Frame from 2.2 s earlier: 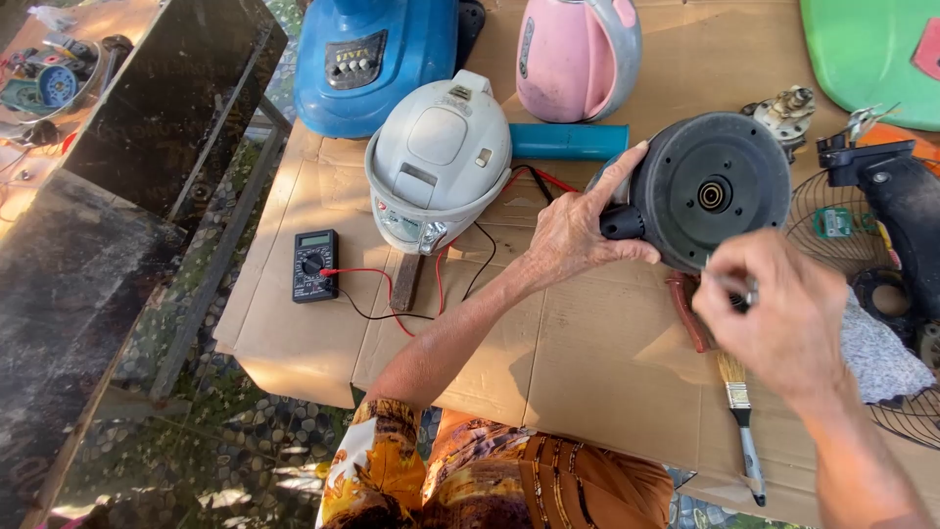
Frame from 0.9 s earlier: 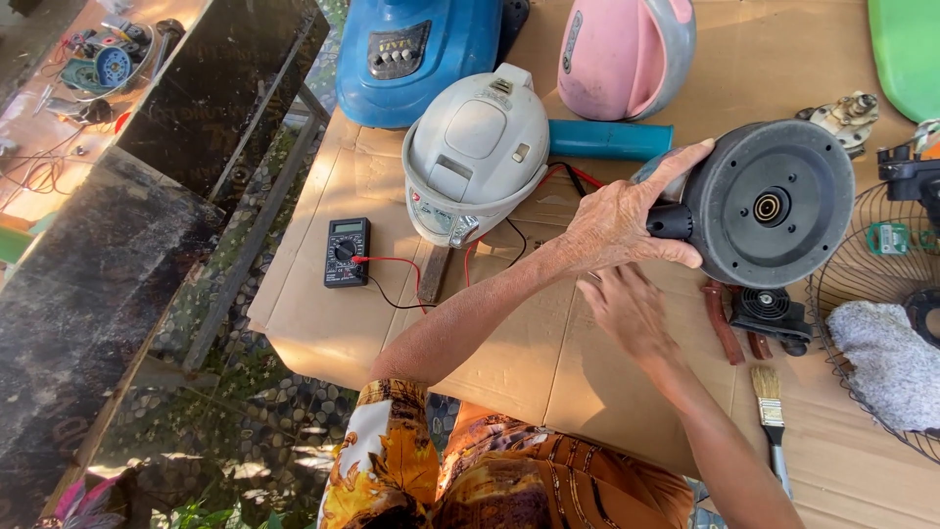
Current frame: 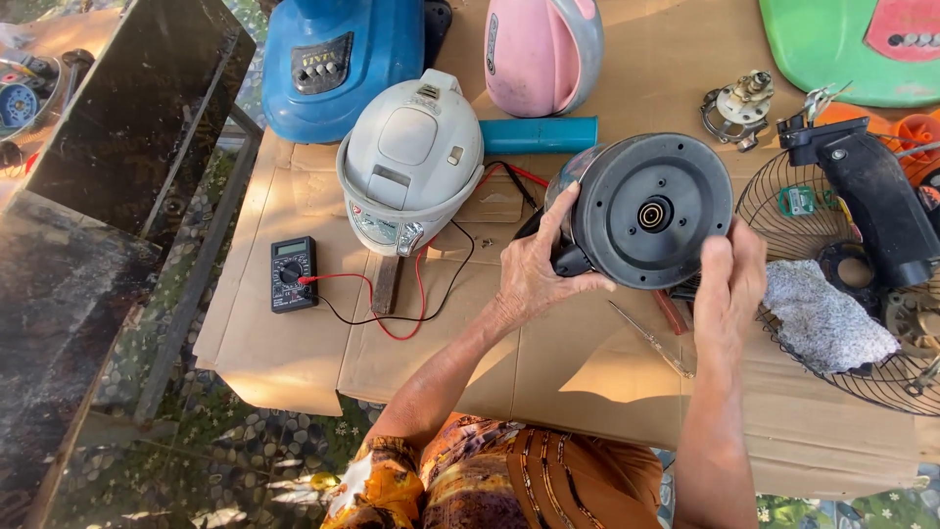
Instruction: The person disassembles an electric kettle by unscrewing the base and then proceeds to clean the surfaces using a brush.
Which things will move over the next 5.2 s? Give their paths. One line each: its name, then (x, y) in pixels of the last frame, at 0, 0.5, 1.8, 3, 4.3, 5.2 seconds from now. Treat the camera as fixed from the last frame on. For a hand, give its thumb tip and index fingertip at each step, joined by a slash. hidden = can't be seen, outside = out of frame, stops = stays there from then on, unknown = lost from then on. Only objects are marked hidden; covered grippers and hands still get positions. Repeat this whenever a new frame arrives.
stainless steel electric kettle: (580, 209) (574, 213) (617, 220) (623, 222) (613, 240) (626, 241)
round black kettle base cover: (655, 212) (654, 226) outside (847, 201) stops
black-handled paintbrush: (718, 390) (718, 390) (718, 390) (718, 390) (734, 218) (775, 278)
speckled grey-white cloth: (822, 316) (822, 316) (822, 316) (858, 298) outside outside
left hand: (610, 287)/(569, 188) (616, 304)/(569, 207) (608, 293)/(554, 207) (609, 297)/(557, 209) (609, 323)/(562, 241) (619, 319)/(577, 237)
right hand: (719, 242)/(716, 221) (703, 250)/(733, 218) outside (865, 326)/(896, 294) (739, 232)/(761, 217) (787, 302)/(798, 282)

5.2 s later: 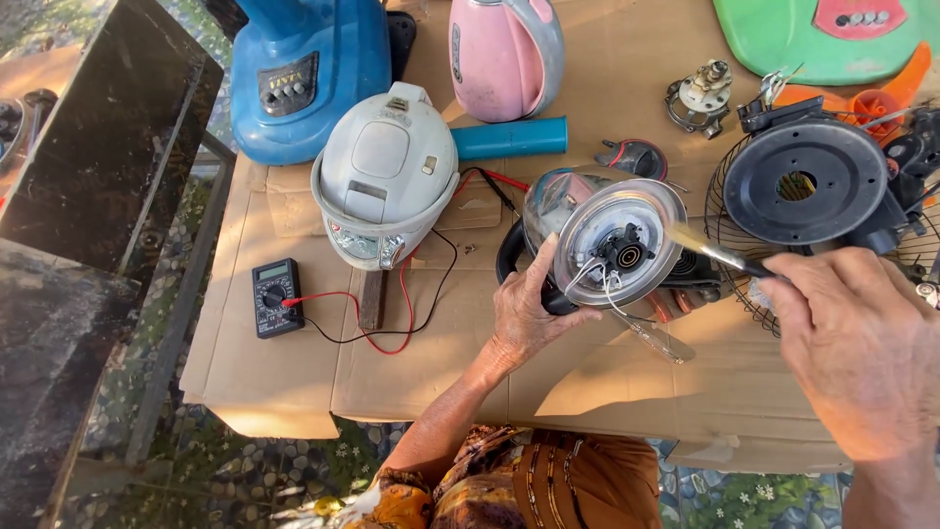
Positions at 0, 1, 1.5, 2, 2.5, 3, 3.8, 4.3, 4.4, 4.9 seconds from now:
black-handled paintbrush: (742, 263) (710, 232) (734, 289) (694, 262) (710, 286) (647, 305) (654, 326) (693, 316) (752, 267) (666, 297)
left hand: (600, 316)/(551, 238) (610, 321)/(572, 243) (606, 321)/(564, 241) (605, 316)/(560, 238) (596, 309)/(541, 227) (603, 306)/(550, 226) (610, 306)/(549, 229) (604, 321)/(569, 242) (605, 323)/(572, 245) (601, 333)/(585, 248)
right hand: (755, 286)/(763, 265) (706, 241)/(739, 257) (741, 281)/(755, 278) (718, 275)/(726, 259) (717, 300)/(723, 282) (666, 324)/(682, 311) (668, 334)/(677, 325) (718, 323)/(717, 311) (763, 278)/(765, 275) (686, 300)/(687, 291)

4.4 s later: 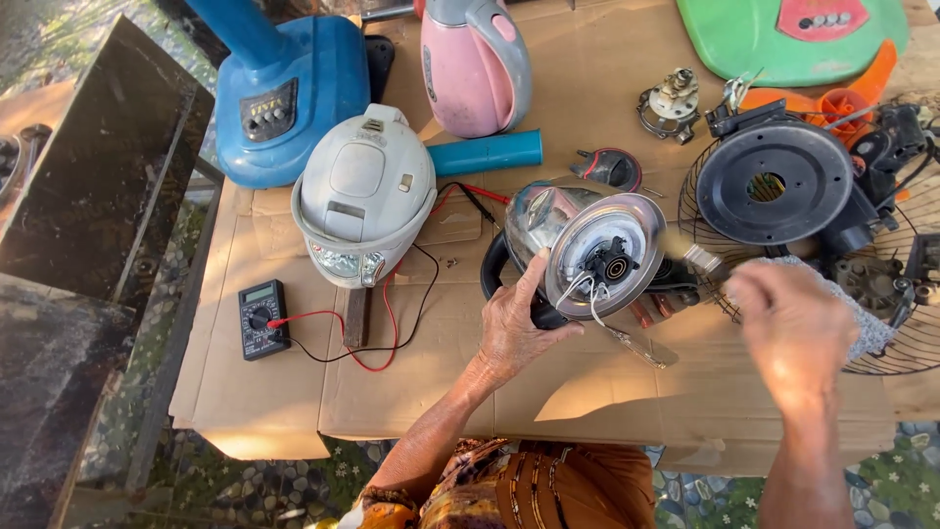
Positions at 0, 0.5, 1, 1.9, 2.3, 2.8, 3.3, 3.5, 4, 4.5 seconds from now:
black-handled paintbrush: (717, 269) (629, 303) (722, 278) (723, 266) (714, 291) (687, 294) (685, 289) (700, 286) (692, 307) (692, 309)
left hand: (581, 331)/(542, 254) (578, 340)/(555, 257) (571, 336)/(533, 252) (587, 340)/(549, 263) (586, 343)/(553, 265) (580, 342)/(547, 269) (571, 348)/(540, 278) (569, 347)/(529, 280) (570, 349)/(533, 292) (574, 347)/(537, 292)
right hand: (730, 280)/(732, 276) (650, 305)/(651, 296) (743, 285)/(742, 280) (734, 281)/(747, 278) (722, 298)/(726, 297) (708, 292)/(711, 292) (711, 292)/(716, 294) (718, 284)/(718, 283) (713, 306)/(712, 300) (712, 316)/(714, 305)

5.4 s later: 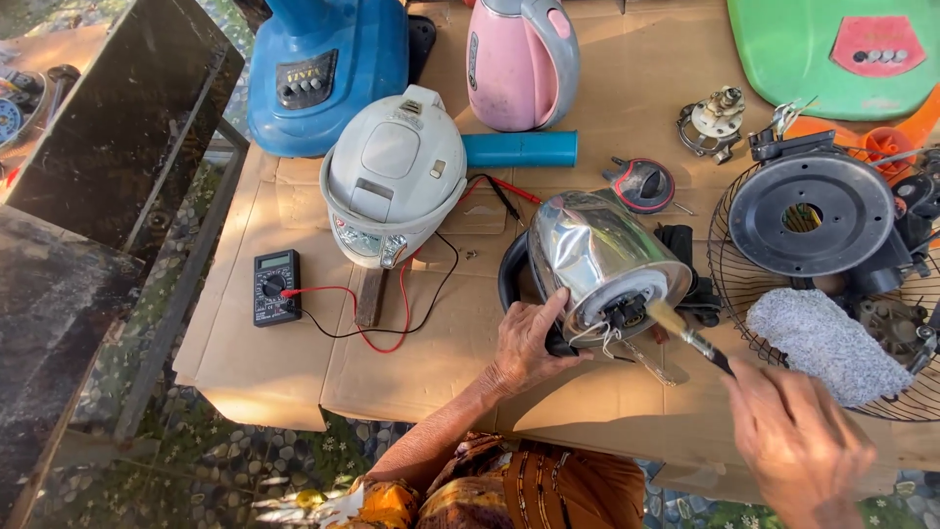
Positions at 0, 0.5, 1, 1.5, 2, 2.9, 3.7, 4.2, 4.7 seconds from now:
stainless steel electric kettle: (601, 266) (601, 262) (607, 257) (603, 251) (604, 253) (594, 265) (585, 278) (586, 284) (551, 234)
black-handled paintbrush: (709, 353) (693, 365) (673, 329) (664, 353) (643, 365) (718, 306) (642, 291) (672, 285) (648, 285)
left hand: (591, 355)/(561, 292) (595, 347)/(564, 267) (599, 341)/(570, 256) (596, 335)/(562, 244) (588, 329)/(549, 237) (582, 355)/(561, 283) (530, 338)/(473, 275) (516, 270)/(504, 276) (510, 227)/(497, 225)
right hand: (718, 379)/(728, 359) (735, 382)/(721, 368) (686, 358)/(694, 334) (691, 390)/(690, 349) (667, 388)/(683, 332) (734, 329)/(731, 304) (668, 296)/(663, 276) (713, 289)/(694, 274) (674, 307)/(668, 274)

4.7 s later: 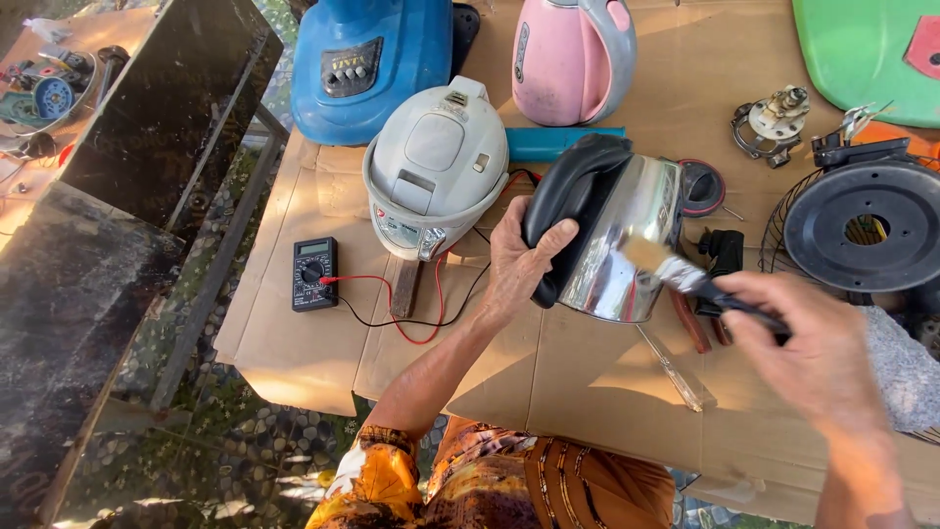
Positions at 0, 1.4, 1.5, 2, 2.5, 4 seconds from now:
stainless steel electric kettle: (609, 232) (632, 220) (632, 219) (631, 227) (620, 239) (616, 233)
black-handled paintbrush: (708, 289) (687, 295) (687, 265) (750, 172) (782, 174) (630, 319)
left hand: (569, 223)/(551, 220) (588, 193)/(571, 200) (589, 192)/(573, 198) (585, 207)/(567, 201) (565, 224)/(549, 212) (560, 219)/(542, 210)
right hand: (735, 314)/(731, 280) (710, 298)/(704, 283) (707, 283)/(703, 265) (774, 184)/(765, 176) (810, 182)/(804, 176) (678, 322)/(657, 305)

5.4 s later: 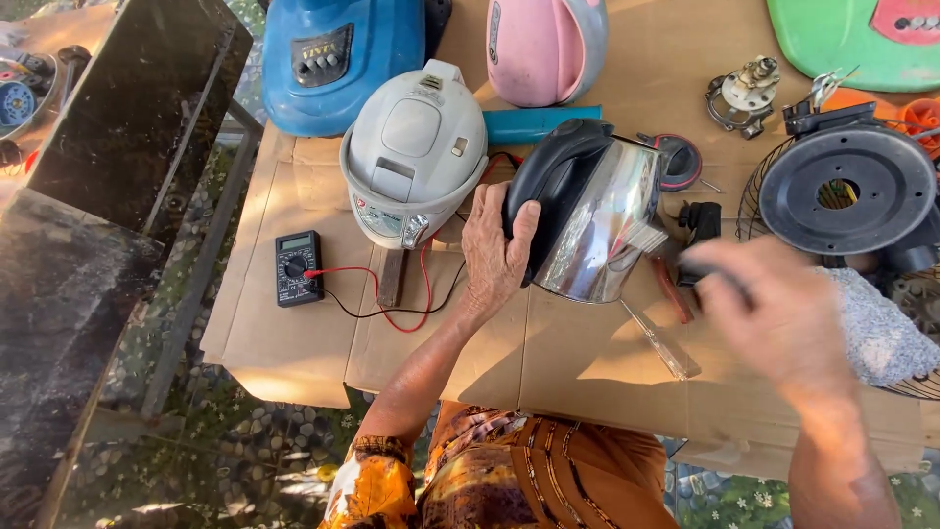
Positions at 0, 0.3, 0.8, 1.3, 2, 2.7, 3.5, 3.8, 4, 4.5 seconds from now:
stainless steel electric kettle: (587, 213) (588, 213) (580, 216) (583, 215) (577, 215) (581, 216) (583, 208) (578, 209) (574, 206) (566, 202)
black-handled paintbrush: (676, 257) (606, 313) (623, 305) (707, 231) (665, 194) (686, 172) (624, 253) (674, 233) (624, 313) (684, 248)
left hand: (530, 205)/(517, 199) (528, 205)/(515, 198) (519, 210)/(509, 204) (523, 211)/(513, 203) (518, 208)/(508, 201) (518, 197)/(513, 189) (523, 196)/(516, 190) (512, 196)/(504, 195) (504, 187)/(498, 189) (497, 181)/(492, 182)
right hand: (708, 284)/(687, 260) (648, 326)/(632, 304) (651, 315)/(643, 292) (741, 296)/(746, 277) (750, 197)/(730, 190) (719, 200)/(706, 182) (612, 257)/(599, 241) (662, 250)/(649, 224) (613, 322)/(599, 304) (672, 258)/(649, 249)

